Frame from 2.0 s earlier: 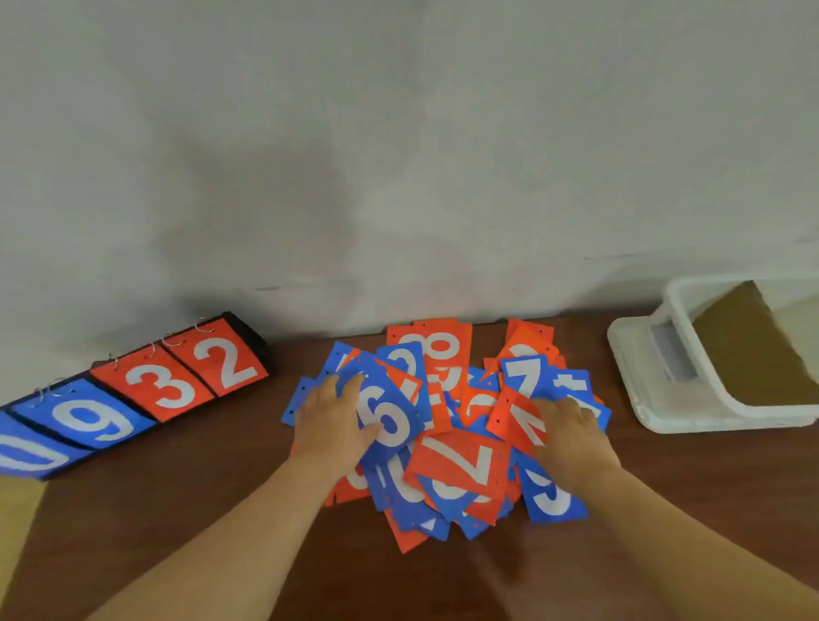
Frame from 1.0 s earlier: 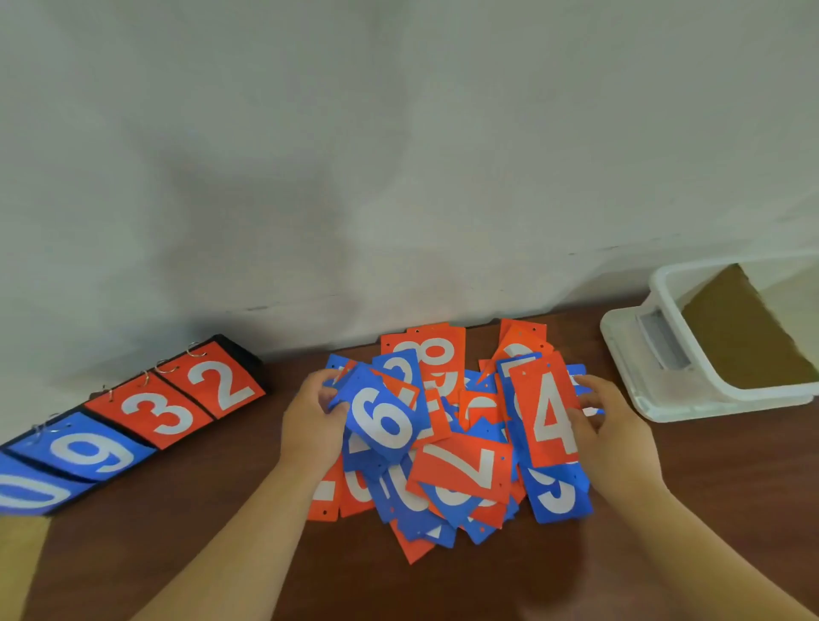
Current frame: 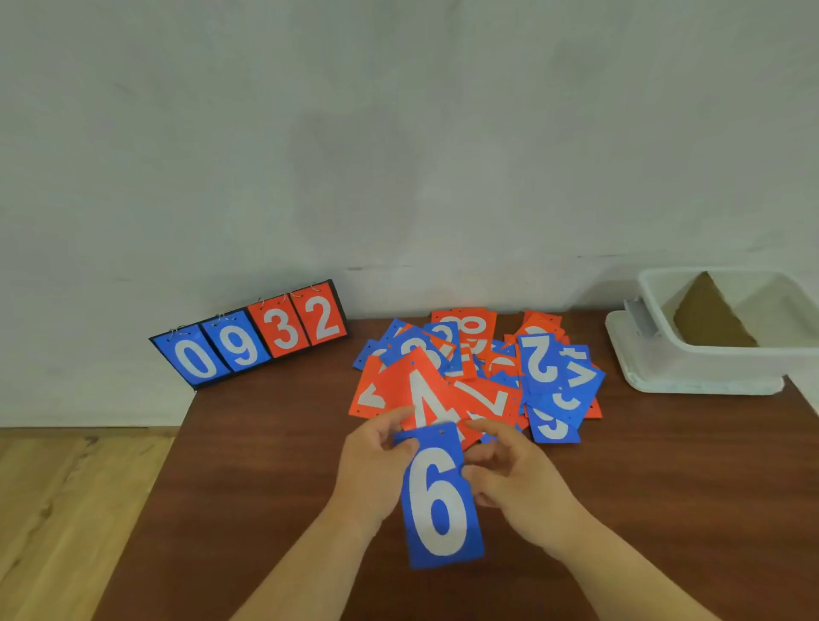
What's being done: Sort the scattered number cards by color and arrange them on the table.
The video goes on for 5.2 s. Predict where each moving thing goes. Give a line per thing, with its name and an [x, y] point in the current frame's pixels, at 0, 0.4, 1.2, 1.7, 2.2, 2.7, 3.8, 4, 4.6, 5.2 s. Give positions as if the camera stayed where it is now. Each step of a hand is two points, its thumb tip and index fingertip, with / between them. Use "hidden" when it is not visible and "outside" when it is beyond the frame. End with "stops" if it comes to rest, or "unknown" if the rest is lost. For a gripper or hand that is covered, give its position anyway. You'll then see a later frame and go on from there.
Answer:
blue number 6 card: [438, 497] [456, 483] [499, 543] [588, 534] [604, 467] [609, 465] [620, 479] stops
red number 4 card: [420, 394] [345, 438] [396, 579] [430, 580] [477, 565] stops
red number 7 card: [486, 402] [486, 402] [486, 402] [486, 402] [486, 402] [486, 402] [495, 398] [496, 383] [471, 427] [357, 435]
blue number 2 card: [573, 387] [573, 387] [573, 387] [573, 387] [573, 387] [573, 387] [577, 383] [591, 376] [523, 407] [352, 508]
left hand: [412, 436]/[413, 410] [334, 459]/[331, 438] [375, 591]/[380, 544] [425, 596]/[432, 537] [485, 580]/[474, 515] [489, 554]/[475, 496] [487, 394]/[497, 365] [486, 386]/[495, 362] [484, 427]/[464, 407] [326, 507]/[323, 444]
right hand: [463, 467]/[463, 430] [479, 465]/[478, 435] [509, 546]/[505, 518] [609, 539]/[602, 507] [597, 504]/[600, 466] [585, 478]/[601, 454] [598, 378]/[604, 353] [619, 375]/[615, 357] [537, 439]/[548, 421] [376, 494]/[384, 474]

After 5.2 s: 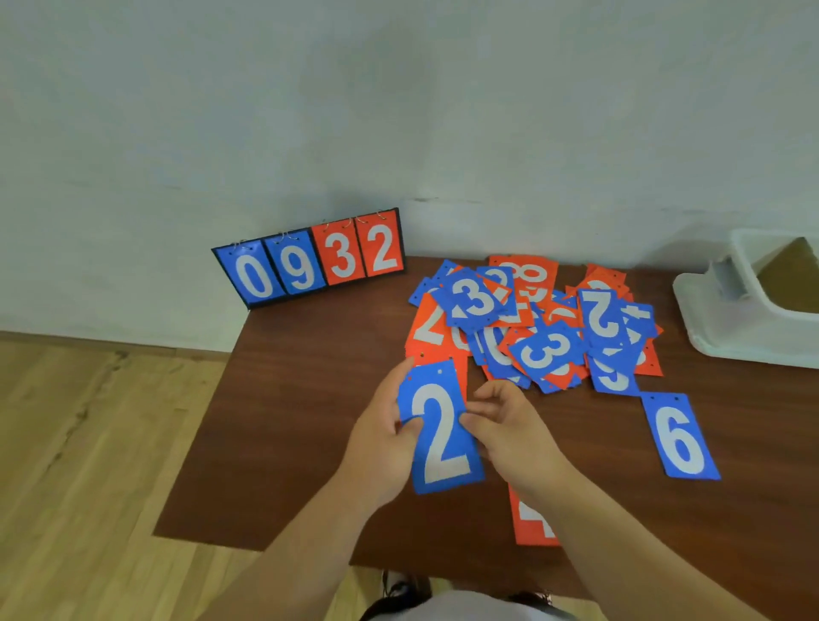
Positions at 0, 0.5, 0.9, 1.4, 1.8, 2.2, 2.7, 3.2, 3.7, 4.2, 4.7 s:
red number 7 card: [444, 360] [501, 437] [683, 537] [787, 538] [794, 538] stops
blue number 2 card: [439, 426] [419, 451] [519, 485] [626, 499] [596, 491] [444, 487] [294, 459] [332, 396] [352, 411] [373, 417] [368, 418]
left hand: [412, 424]/[414, 363] [392, 448]/[387, 396] [499, 473]/[502, 424] [616, 488]/[616, 438] [589, 477]/[571, 422] [428, 482]/[415, 436] [275, 445]/[276, 414] [316, 393]/[317, 361] [347, 410]/[346, 382] [389, 418]/[384, 388] [525, 370]/[510, 338]
right hand: [462, 417]/[471, 399] [523, 436]/[530, 421] [716, 540]/[716, 509] outside [653, 486]/[652, 470] [478, 473]/[466, 465] [333, 458]/[332, 450] [401, 441]/[397, 428] [418, 423]/[414, 409] [493, 418]/[490, 404] [611, 377]/[618, 370]

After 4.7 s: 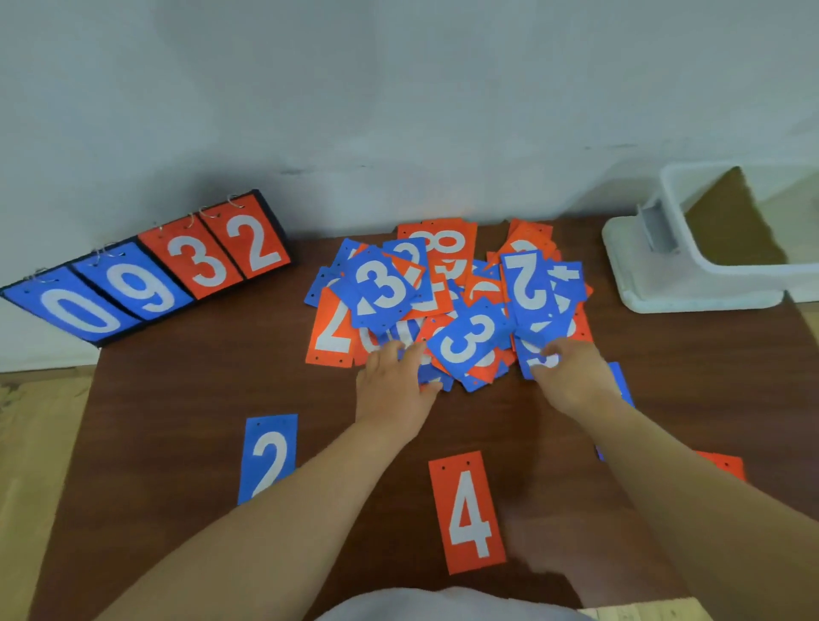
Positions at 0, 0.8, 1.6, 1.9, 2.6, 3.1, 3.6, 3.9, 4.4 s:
blue number 6 card: [618, 387] [618, 387] [618, 387] [618, 387] [618, 387] [618, 387] [622, 405] [607, 393] [607, 401]
blue number 3 card: [468, 338] [474, 335] [366, 416] [211, 470] [332, 459] [329, 438] [325, 448] stops
blue number 9 card: [537, 359] [532, 375] [477, 417] [343, 431] [441, 463] [488, 436] [757, 389] [775, 393] [779, 385]
left hand: [438, 378]/[420, 339] [461, 354]/[451, 314] [360, 432]/[358, 401] [201, 498]/[192, 471] [306, 483]/[324, 453] [377, 468]/[367, 431] [650, 447]/[632, 395] [664, 445]/[649, 399] [649, 449]/[631, 416]
right hand: [534, 369]/[542, 356] [546, 377]/[560, 372] [496, 449]/[496, 425] [364, 459]/[350, 427] [443, 504]/[442, 470] [500, 461]/[499, 433] [808, 413]/[802, 386] [793, 435]/[799, 403] [795, 429]/[785, 398]

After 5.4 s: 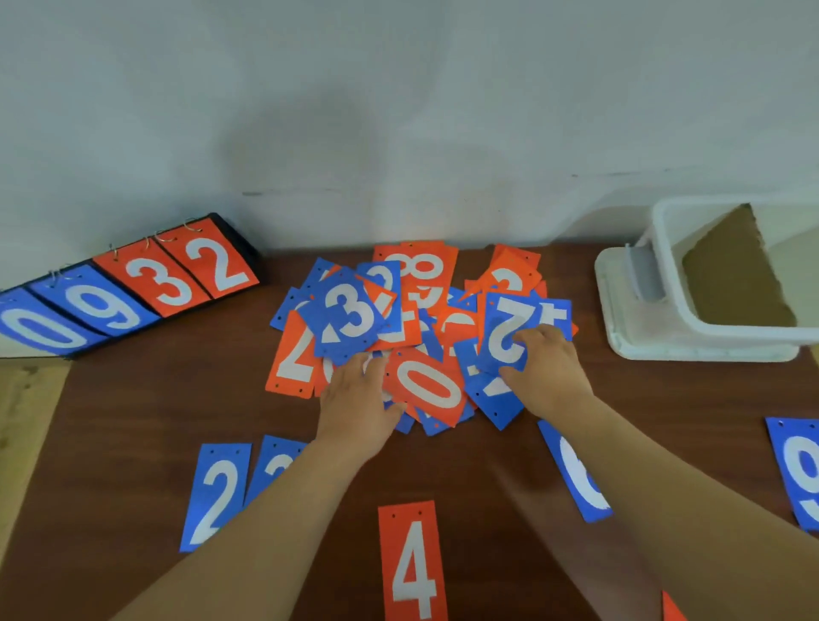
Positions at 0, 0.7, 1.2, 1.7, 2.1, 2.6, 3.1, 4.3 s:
blue number 3 card: [276, 466] [276, 466] [276, 466] [276, 466] [276, 466] [276, 466] [276, 466] [279, 485]
red number 0 card: [425, 383] [423, 390] [383, 454] [272, 535] outside [34, 598] [61, 577] [52, 590]
blue number 2 card: [508, 333] [506, 345] [502, 406] [450, 511] [362, 528] [180, 509] [214, 498] [214, 499]
left hand: [404, 399]/[382, 357] [407, 382]/[397, 340] [361, 459]/[342, 407] [229, 540]/[231, 507] outside outside/[21, 613] [51, 611]/[52, 555] [270, 559]/[252, 497]
right hand: [505, 368]/[517, 337] [528, 334]/[529, 294] [534, 430]/[536, 392] [487, 529]/[490, 502] [400, 560]/[393, 541] [207, 532]/[193, 521] [211, 530]/[229, 495] [458, 583]/[490, 527]

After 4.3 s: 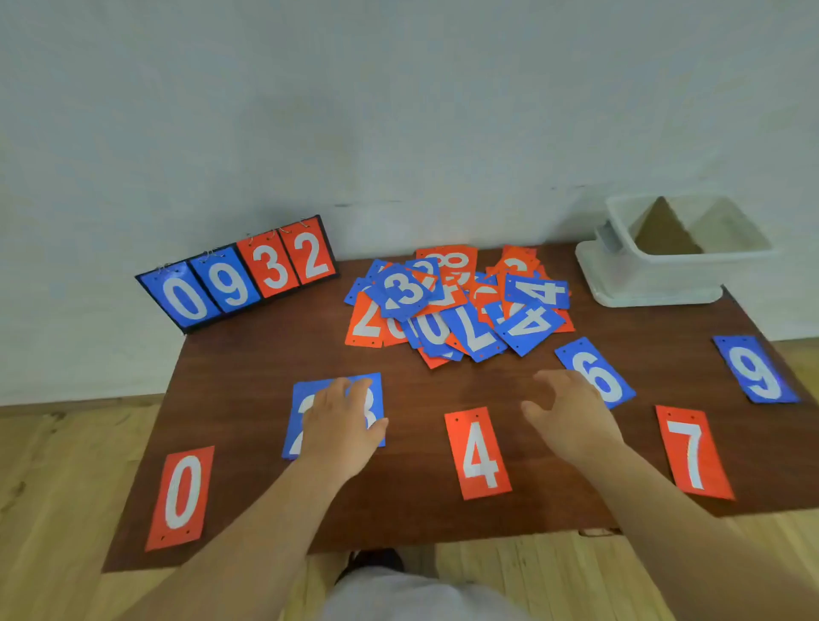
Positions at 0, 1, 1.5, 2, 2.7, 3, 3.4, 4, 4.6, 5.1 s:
blue number 3 card: [399, 291] [402, 290] [403, 294] [404, 293] [434, 287] [461, 368] [448, 418] [364, 454] [378, 435] [379, 450]
blue number 4 card: [537, 292] [524, 291] [528, 295] [534, 295] [571, 273] [596, 329] [566, 374] [461, 443] [464, 409] [462, 402]
left hand: [383, 416]/[365, 379] [409, 284]/[388, 260] [410, 295]/[385, 262] [405, 294]/[388, 268] [422, 278]/[424, 257] [440, 357]/[440, 331] [425, 406]/[425, 379] [343, 436]/[348, 410] [362, 420]/[369, 391] [360, 434]/[364, 404]
right hand: [522, 402]/[536, 374] [526, 297]/[532, 278] [526, 297]/[535, 264] [533, 297]/[540, 269] [592, 273]/[583, 236] [618, 316]/[608, 310] [579, 360]/[571, 348] [473, 431]/[462, 421] [477, 397]/[478, 386] [469, 400]/[473, 390]

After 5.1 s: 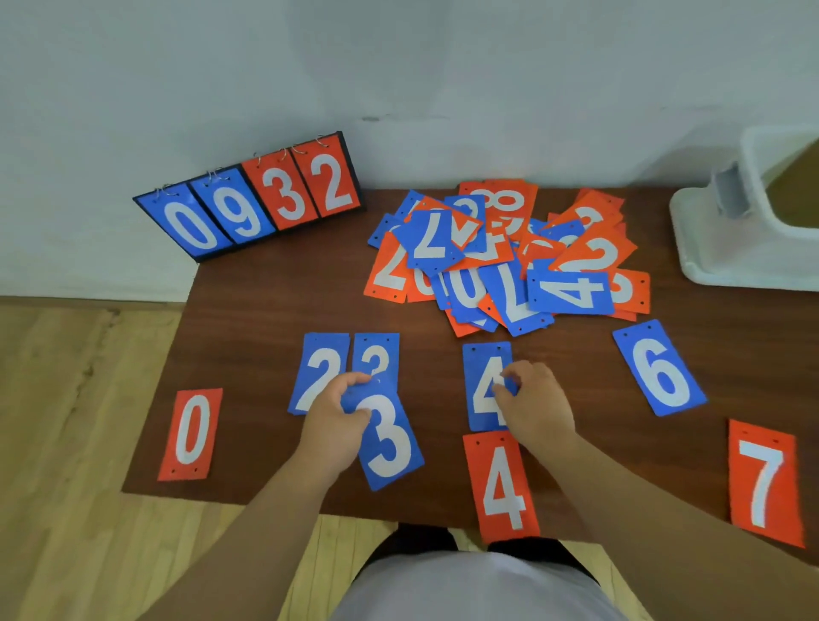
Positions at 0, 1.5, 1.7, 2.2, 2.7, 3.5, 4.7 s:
blue number 2 card: [319, 371] [376, 365] [374, 370] [370, 358] [367, 369] stops
blue number 3 card: [383, 433] [439, 372] [427, 382] [436, 392] stops
blue number 4 card: [488, 385] [478, 351] [478, 351] [486, 384] stops
blue number 4 card: [569, 292] [569, 292] [569, 292] [569, 292] [569, 292] [592, 272] [547, 358]
blue number 7 card: [429, 239] [429, 239] [429, 239] [429, 239] [429, 239] [429, 239] [410, 323]
left hand: [365, 409]/[372, 379] [393, 406]/[396, 370] [373, 408]/[372, 371] [402, 388]/[384, 350] [497, 328]/[475, 292] [473, 311]/[451, 279] [381, 313]/[376, 291]
right hand: [496, 383]/[503, 371] [466, 373]/[462, 361] [450, 382]/[452, 369] [491, 373]/[501, 351] [602, 326]/[611, 307] [617, 278]/[613, 271] [566, 375]/[574, 359]

